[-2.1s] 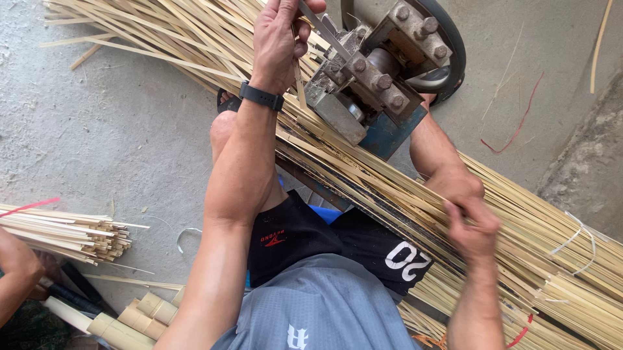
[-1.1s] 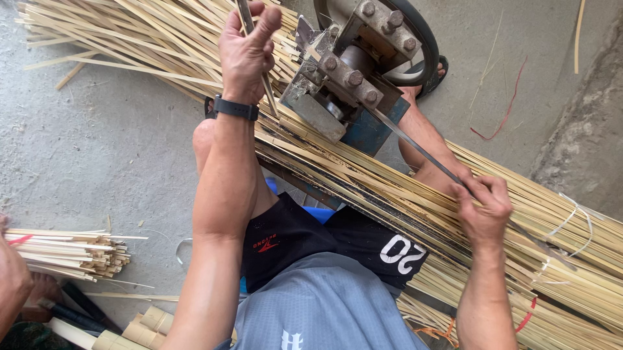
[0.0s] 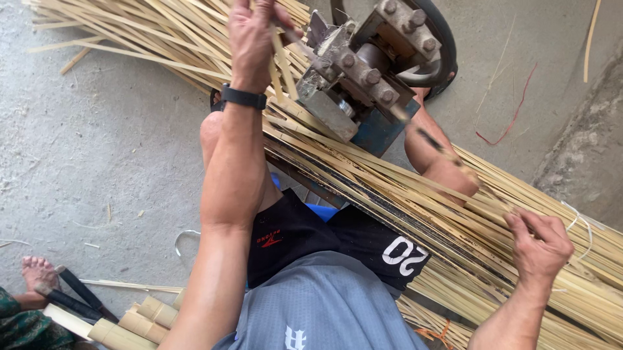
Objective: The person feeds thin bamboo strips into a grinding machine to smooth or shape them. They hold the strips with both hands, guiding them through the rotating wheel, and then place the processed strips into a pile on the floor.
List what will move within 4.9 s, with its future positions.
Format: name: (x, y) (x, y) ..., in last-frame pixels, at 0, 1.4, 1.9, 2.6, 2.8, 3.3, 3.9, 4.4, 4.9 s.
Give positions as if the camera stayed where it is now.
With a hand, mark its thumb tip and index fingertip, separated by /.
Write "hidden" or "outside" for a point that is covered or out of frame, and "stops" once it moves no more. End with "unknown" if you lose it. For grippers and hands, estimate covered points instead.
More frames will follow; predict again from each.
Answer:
bunch of shaved bamboo strips: (276, 49) (242, 45) (267, 51) (265, 48) (247, 47) (265, 48) (272, 51) (257, 47) (279, 56)
thin bamboo strip: hidden (487, 201) (410, 132) (293, 33) hidden hidden hidden hidden hidden
thin bamboo strip: hidden hidden hidden (472, 214) (483, 198) (424, 143) (304, 27) hidden hidden
thin bamboo strip: hidden hidden hidden hidden hidden hidden (473, 189) (444, 166) (323, 50)
left hand: outside outside (284, 6)/(274, 0) outside outside (284, 4)/(276, 8) outside/(278, 1) outside outside/(285, 1)
right hand: (510, 217)/(519, 212) (499, 215)/(508, 211) (417, 194)/(424, 185) (492, 229)/(498, 224) (512, 231)/(520, 226) (446, 189)/(456, 179) (482, 201)/(485, 198) (446, 181)/(457, 165) (417, 198)/(420, 196)

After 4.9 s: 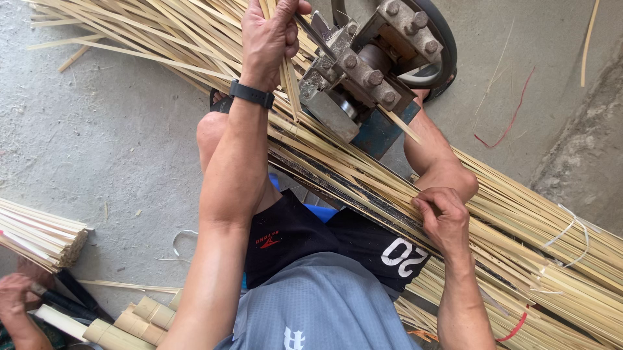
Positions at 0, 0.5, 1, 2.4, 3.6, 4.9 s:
bunch of shaved bamboo strips: (282, 53) (259, 45) (256, 47) (256, 39) (278, 53) (271, 49)
thin bamboo strip: hidden (457, 198) (493, 207) hidden hidden hidden
left hand: outside outside outside outside outside/(295, 5) (292, 8)/(284, 6)
right hand: (417, 198)/(420, 196) (479, 210)/(476, 207) (497, 216)/(505, 212) (500, 225)/(503, 221) (425, 206)/(432, 196) (460, 197)/(473, 185)

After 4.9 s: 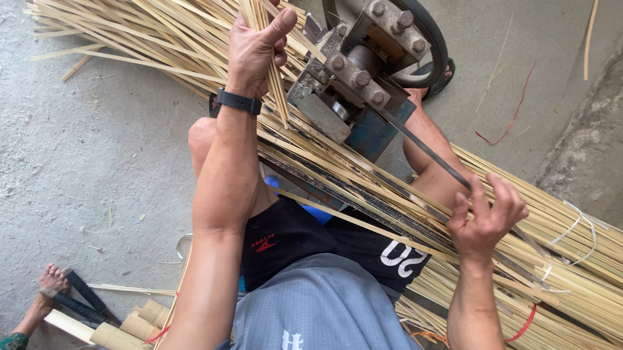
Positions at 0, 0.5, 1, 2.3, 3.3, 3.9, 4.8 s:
bunch of shaved bamboo strips: (268, 53) (277, 52) (254, 47) (251, 44) (276, 52) (260, 48) (270, 48)
thin bamboo strip: (428, 153) (308, 28) hidden hidden hidden hidden hidden
left hand: (287, 13)/(280, 11) outside/(289, 8) outside/(238, 3) outside (296, 17)/(286, 11) outside/(246, 0) (291, 21)/(285, 10)
right hand: (460, 198)/(472, 185) (446, 202)/(448, 202) (482, 198)/(482, 197) (500, 227)/(507, 225) (444, 211)/(455, 198) (508, 229)/(513, 223) (482, 210)/(493, 202)

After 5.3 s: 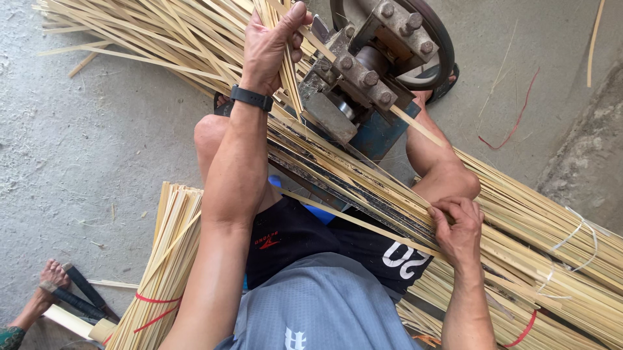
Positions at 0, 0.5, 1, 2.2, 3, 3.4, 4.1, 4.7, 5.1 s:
bunch of shaved bamboo strips: (282, 51) (259, 42) (278, 51) (269, 46) (279, 49) (284, 51) (270, 47) (278, 47) (285, 50)
thin bamboo strip: hidden (491, 213) (412, 136) hidden hidden hidden hidden hidden hidden
thin bamboo strip: hidden hidden hidden hidden (405, 131) (309, 39) hidden hidden hidden
thin bamboo strip: hidden hidden hidden hidden hidden hidden (493, 213) (413, 138) (307, 37)
left hand: (296, 10)/(291, 4) outside (298, 22)/(284, 1) (280, 10)/outside (294, 14)/(289, 3) (292, 5)/(292, 4) (282, 10)/(283, 5) (290, 16)/(284, 5) (293, 14)/(288, 9)
right hand: (432, 210)/(436, 207) (520, 240)/(526, 237) (463, 208)/(476, 201) (514, 229)/(516, 229) (436, 209)/(442, 202) (432, 212)/(437, 203) (518, 239)/(523, 241) (477, 202)/(500, 192) (420, 205)/(423, 202)

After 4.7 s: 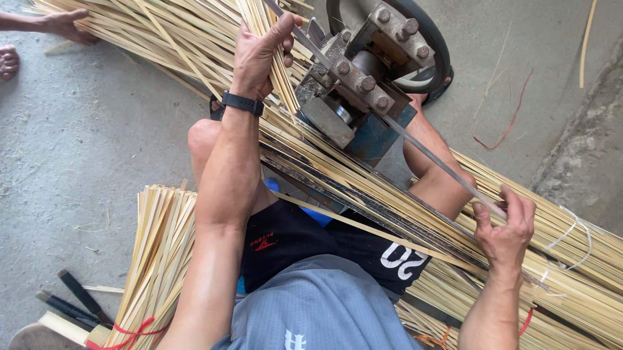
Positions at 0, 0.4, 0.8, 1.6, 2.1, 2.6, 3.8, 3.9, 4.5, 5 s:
bunch of shaved bamboo strips: (273, 51) (279, 53) (271, 53) (272, 48) (280, 54) (287, 52) (281, 52) (283, 50) (254, 45) (259, 46)
thin bamboo strip: (409, 138) (301, 40) hidden hidden hidden hidden hidden hidden hidden hidden
thin bamboo strip: hidden hidden (405, 199) (488, 214) (419, 142) (307, 37) hidden hidden hidden hidden
thin bamboo strip: hidden hidden hidden hidden hidden hidden (337, 76) (318, 58) hidden hidden
thin bamboo strip: hidden hidden hidden hidden hidden hidden hidden hidden (437, 209) (492, 213)
left hand: (284, 20)/(278, 9) (287, 18)/(281, 13) outside/(272, 6) (293, 31)/(286, 15) (303, 39)/(295, 20) (303, 22)/(307, 19) (300, 26)/(293, 15) (300, 23)/(293, 13) outside/(253, 5) (274, 21)/(275, 16)
right hand: (474, 200)/(497, 190) (418, 204)/(421, 202) (421, 213)/(427, 209) (498, 230)/(510, 224) (460, 197)/(477, 185) (433, 212)/(432, 210) (425, 213)/(433, 200) (414, 218)/(420, 210) (467, 225)/(465, 220) (510, 233)/(520, 230)

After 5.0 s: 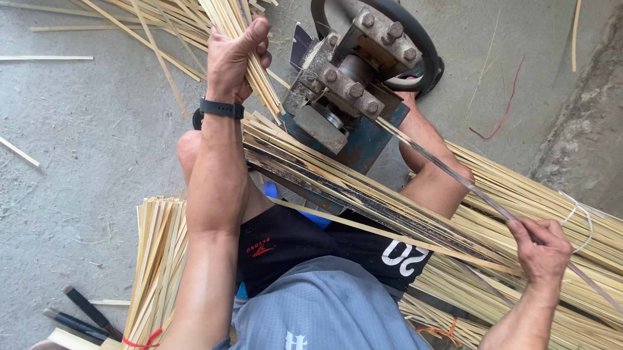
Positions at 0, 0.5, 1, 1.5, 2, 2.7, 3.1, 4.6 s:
bunch of shaved bamboo strips: (246, 51) (257, 57) (262, 45) (252, 46) (262, 52) (267, 55) (247, 53) (265, 58)
thin bamboo strip: (492, 204) (390, 128) (274, 27) hidden hidden hidden hidden hidden
thin bamboo strip: hidden hidden (405, 184) (492, 192) (395, 128) (284, 40) hidden hidden
thin bamboo strip: hidden hidden hidden hidden hidden (417, 191) (466, 211) hidden
left hand: (260, 25)/(261, 19) (272, 30)/(266, 13) (271, 19)/(281, 16) (257, 11)/(260, 14) (280, 31)/(272, 13) (265, 20)/(270, 17) (234, 7)/(242, 12) (265, 17)/(267, 18)
right hand: (511, 224)/(520, 220) (469, 195)/(480, 186) (440, 203)/(443, 200) (522, 224)/(525, 223) (472, 192)/(483, 183) (442, 209)/(446, 203) (489, 222)/(493, 218) (462, 219)/(463, 209)

